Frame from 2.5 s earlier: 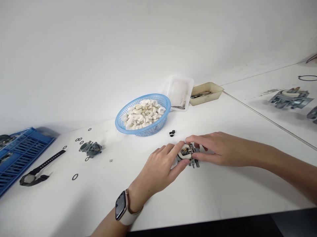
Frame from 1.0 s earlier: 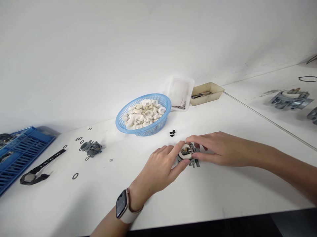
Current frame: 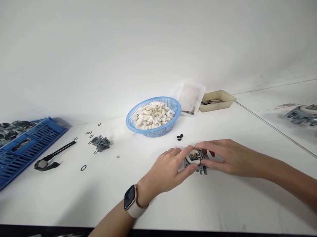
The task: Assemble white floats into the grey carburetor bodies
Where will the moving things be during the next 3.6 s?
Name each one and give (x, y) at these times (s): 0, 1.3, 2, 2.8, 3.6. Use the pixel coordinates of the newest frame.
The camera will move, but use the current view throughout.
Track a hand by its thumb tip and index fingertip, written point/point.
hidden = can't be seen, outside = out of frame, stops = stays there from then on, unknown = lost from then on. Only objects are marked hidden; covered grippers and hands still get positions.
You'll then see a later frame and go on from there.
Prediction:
right hand: (201, 162)/(193, 152) (202, 162)/(192, 151) (202, 162)/(192, 151) (202, 161)/(200, 158) (202, 162)/(199, 154)

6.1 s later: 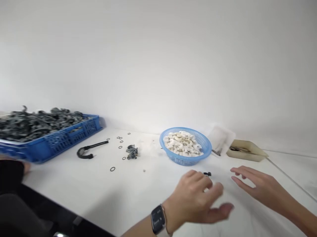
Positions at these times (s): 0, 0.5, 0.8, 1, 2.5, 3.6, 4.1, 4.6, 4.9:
grey carburetor body: (132, 152) (134, 152) (132, 151) (131, 153) (223, 199) (226, 205) (224, 202) stops
white plastic float: hidden hidden hidden hidden hidden (195, 145) (232, 192) (226, 198) (223, 197)
left hand: (229, 207)/(216, 193) (140, 152)/(135, 143) (137, 151)/(134, 147) (138, 151)/(133, 147) (229, 220)/(223, 195) (236, 227)/(216, 195) (239, 227)/(215, 195) (239, 228)/(214, 195) (239, 220)/(210, 197)
right hand: (235, 178)/(232, 172) (237, 190)/(232, 186) (235, 193)/(230, 192) (236, 191)/(230, 190) (233, 215)/(221, 183) (193, 143)/(194, 144) (230, 185)/(236, 194) (231, 187)/(242, 201) unknown

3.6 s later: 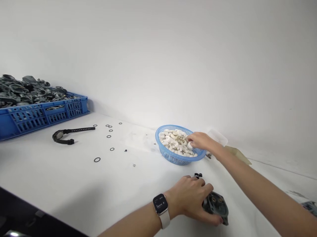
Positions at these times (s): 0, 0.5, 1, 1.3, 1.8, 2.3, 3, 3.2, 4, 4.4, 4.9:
white plastic float: (190, 145) (224, 195) (218, 201) (214, 199) (213, 200) (214, 203) (212, 201) stops
left hand: (224, 229)/(206, 196) (227, 230)/(206, 196) (227, 230)/(205, 197) (229, 223)/(201, 198) (232, 234)/(216, 193) (227, 228)/(210, 197) (220, 218)/(214, 197) (218, 211)/(215, 198) (224, 215)/(214, 200) stops
right hand: (189, 143)/(189, 144) (223, 188)/(229, 197) (224, 191)/(233, 205) unknown

